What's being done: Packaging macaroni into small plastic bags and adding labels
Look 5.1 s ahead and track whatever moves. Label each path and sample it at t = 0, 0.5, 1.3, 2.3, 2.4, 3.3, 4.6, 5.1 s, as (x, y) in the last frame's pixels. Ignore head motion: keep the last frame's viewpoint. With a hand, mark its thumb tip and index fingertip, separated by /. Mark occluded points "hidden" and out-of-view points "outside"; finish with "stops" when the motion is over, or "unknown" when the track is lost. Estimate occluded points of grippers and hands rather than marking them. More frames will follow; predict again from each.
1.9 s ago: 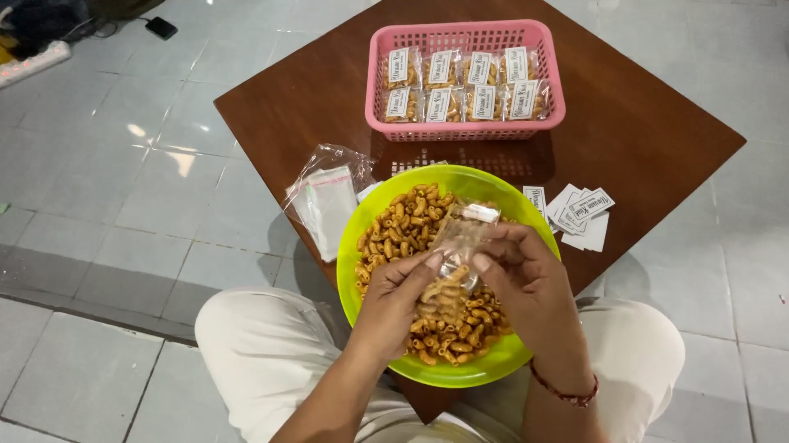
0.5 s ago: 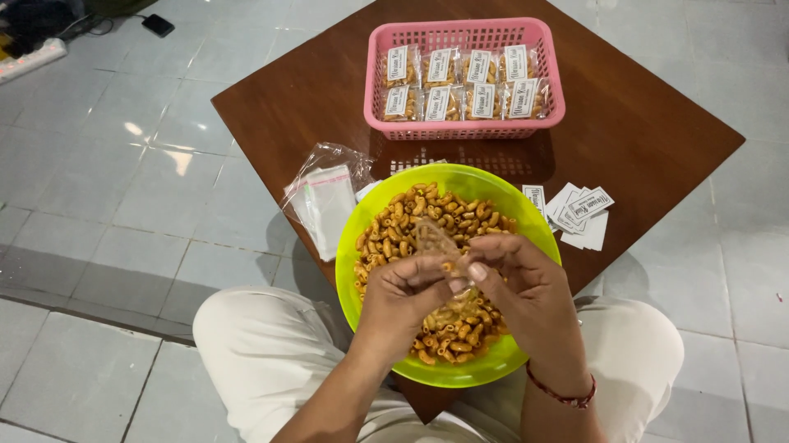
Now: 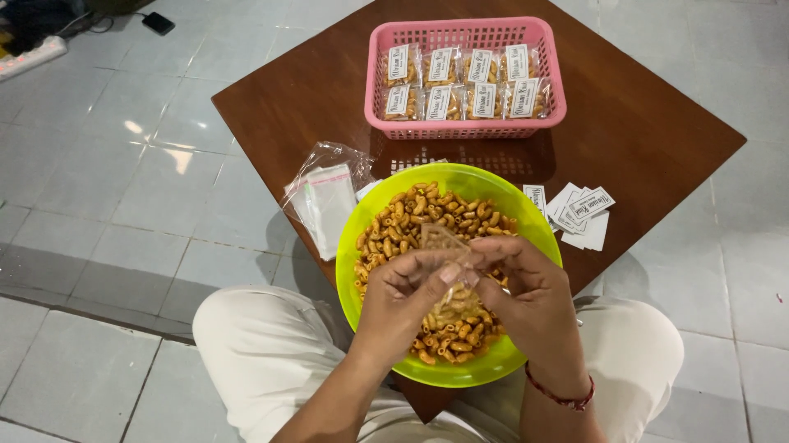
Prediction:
clear plastic bag of macaroni: (450, 273) (457, 268) (452, 276) (442, 255) (442, 251) (455, 258) (452, 261) (462, 257)
left hand: (454, 278)/(461, 261) (456, 288)/(459, 269) (453, 296)/(458, 283) (456, 303)/(452, 272) (453, 299)/(448, 270) (447, 319)/(454, 277) (442, 302)/(456, 274) (446, 300)/(459, 278)
right hand: (470, 286)/(474, 250) (477, 271)/(473, 253) (470, 275)/(468, 261) (459, 285)/(475, 234) (464, 270)/(471, 231) (459, 277)/(470, 250) (475, 262)/(479, 249) (470, 275)/(479, 243)

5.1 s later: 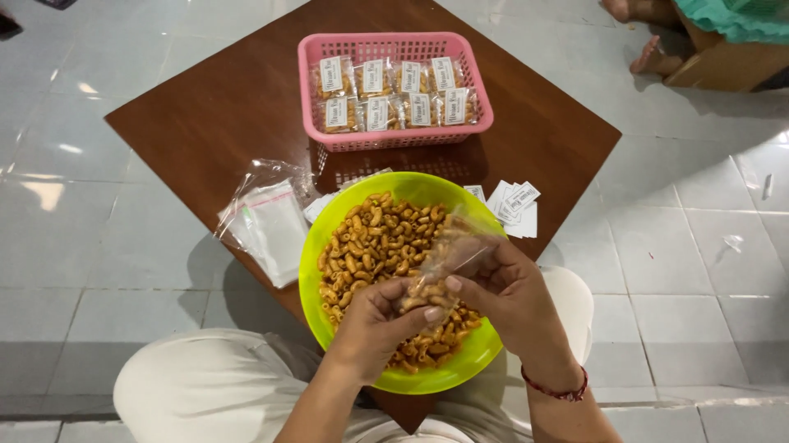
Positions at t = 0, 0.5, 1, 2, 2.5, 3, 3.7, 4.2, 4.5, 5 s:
clear plastic bag of macaroni: (441, 271) (411, 278) (425, 272) (445, 271) (447, 268) (445, 271) (445, 266) (439, 279) (442, 271) (440, 271)
white printed paper label: (521, 198) (521, 198) (523, 192) (564, 196) (474, 243) (463, 259) (451, 260) (447, 277) (443, 271) (440, 268)
left hand: (432, 315)/(438, 291) (398, 327)/(401, 301) (409, 321)/(416, 287) (427, 324)/(433, 285) (432, 318)/(437, 286) (435, 313)/(444, 282) (435, 312)/(443, 276) (437, 322)/(441, 275) (431, 314)/(444, 280) (419, 307)/(440, 274)
right hand: (455, 288)/(458, 255) (538, 187)/(553, 186) (532, 183)/(541, 184) (610, 199)/(615, 181) (518, 245)/(502, 232) (514, 242)/(485, 231) (494, 235)/(472, 227) (466, 260)/(449, 259) (479, 249)/(455, 249) (465, 239)/(447, 238)

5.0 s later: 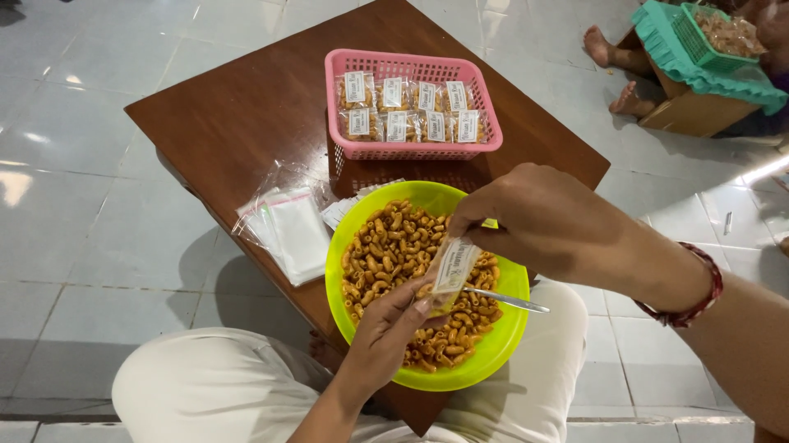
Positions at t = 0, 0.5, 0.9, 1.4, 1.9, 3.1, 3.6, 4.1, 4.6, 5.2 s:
clear plastic bag of macaroni: (449, 271) (447, 272) (447, 273) (448, 276) (447, 275) (447, 276) (447, 278) (430, 263) (441, 265) (442, 263)
white printed paper label: (456, 265) (452, 271) (451, 274) (450, 293) (446, 297) (443, 298) (444, 300) (433, 294) (443, 294) (448, 293)
left hand: (425, 305)/(443, 276) (422, 305)/(439, 277) (421, 308)/(440, 275) (426, 329)/(440, 274) (436, 328)/(441, 273) (443, 324)/(443, 276) (441, 320)/(444, 277) (433, 311)/(441, 282) (441, 320)/(442, 297) (441, 320)/(440, 286)
right hand: (479, 240)/(460, 239) (478, 248)/(462, 252) (473, 298)/(453, 272) (490, 288)/(478, 296) (490, 288)/(455, 289) (476, 302)/(466, 300) (489, 305)/(456, 310) (486, 271)/(477, 214) (461, 296)/(455, 248) (455, 315)/(455, 255)

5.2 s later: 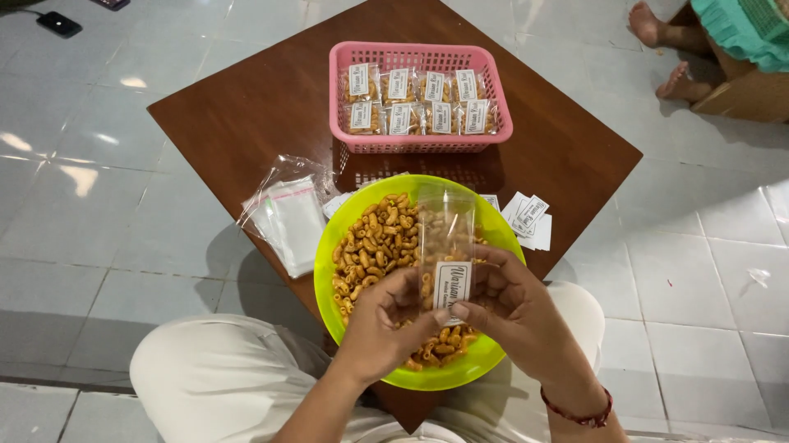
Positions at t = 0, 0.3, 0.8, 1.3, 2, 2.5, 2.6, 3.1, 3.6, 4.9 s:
clear plastic bag of macaroni: (446, 261) (440, 253) (439, 262) (456, 284) (459, 284) (447, 285) (445, 294) (441, 294) (436, 272) (442, 275)
white printed paper label: (452, 292) (445, 289) (441, 288) (451, 296) (455, 306) (449, 311) (445, 309) (444, 313) (441, 301) (443, 298)
left hand: (443, 318)/(444, 284) (432, 306)/(428, 271) (435, 312)/(433, 272) (435, 311)/(437, 277) (456, 323)/(449, 293) (429, 288)/(437, 283) (428, 286)/(435, 285) (425, 287)/(432, 272) (418, 280)/(400, 248) (436, 296)/(408, 244)
right hand: (458, 314)/(462, 253) (455, 322)/(464, 252) (451, 321)/(462, 267) (473, 314)/(472, 269) (465, 300)/(462, 290) (476, 281)/(470, 278) (476, 280)/(468, 276) (469, 284)/(457, 273) (446, 317)/(466, 261) (443, 310)/(449, 277)

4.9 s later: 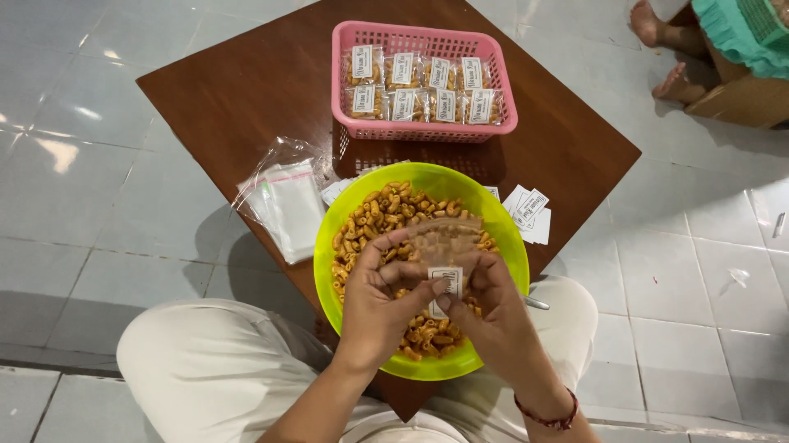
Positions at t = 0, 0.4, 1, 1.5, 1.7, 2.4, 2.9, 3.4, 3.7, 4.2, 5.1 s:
clear plastic bag of macaroni: (445, 268) (446, 271) (451, 279) (449, 281) (445, 277) (439, 282) (437, 288) (440, 280) (445, 281) (447, 274) (454, 162)
white printed paper label: (445, 292) (443, 295) (448, 304) (449, 309) (446, 305) (440, 286) (442, 288) (445, 280) (448, 281) (451, 274) (456, 162)
left hand: (439, 289)/(411, 236) (440, 291)/(429, 248) (435, 280)/(442, 280) (430, 279)/(428, 253) (423, 288)/(434, 272) (423, 289)/(428, 278) (438, 293)/(436, 281) (445, 297)/(440, 267) (448, 298)/(446, 276) (442, 297)/(438, 265) (423, 290)/(395, 234)
right hand: (444, 303)/(452, 270) (465, 288)/(457, 277) (480, 278)/(474, 268) (479, 277)/(495, 258) (473, 281)/(472, 266) (468, 283)/(456, 276) (467, 269)/(463, 245) (459, 275)/(464, 237) (459, 278)/(466, 239) (461, 273)/(478, 230) (477, 183)/(478, 144)

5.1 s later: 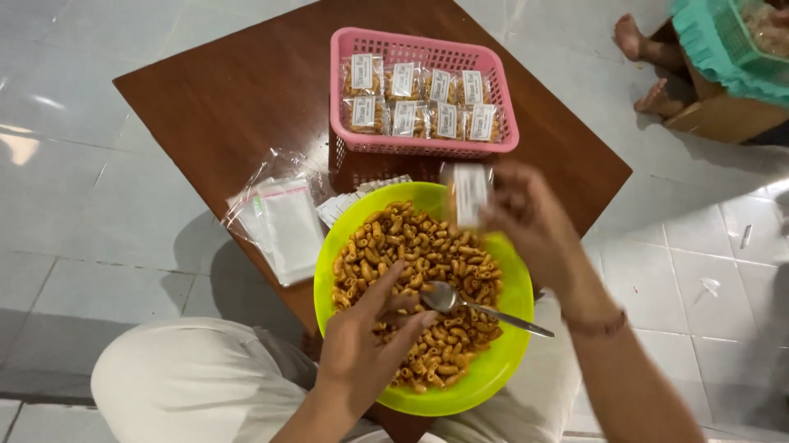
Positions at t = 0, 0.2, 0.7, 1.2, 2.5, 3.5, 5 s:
clear plastic bag of macaroni: (467, 196) (450, 113) (399, 78) (399, 77) (400, 87) stops
white printed paper label: (470, 196) (450, 110) (396, 74) (397, 73) (396, 82) stops
empty clear plastic bag: hidden hidden hidden hidden (287, 241) (309, 292) (476, 374)
left hand: (429, 325)/(399, 264) (413, 320)/(395, 287) (411, 327)/(401, 300) (410, 327)/(403, 300) (293, 296)/(297, 269) (252, 309)/(261, 301) (460, 365)/(467, 355)
right hand: (485, 212)/(485, 170) (458, 120)/(468, 94) (403, 80)/(408, 69) (415, 56)/(417, 51) (578, 286)/(582, 284) (564, 322)/(563, 311) (489, 375)/(531, 311)

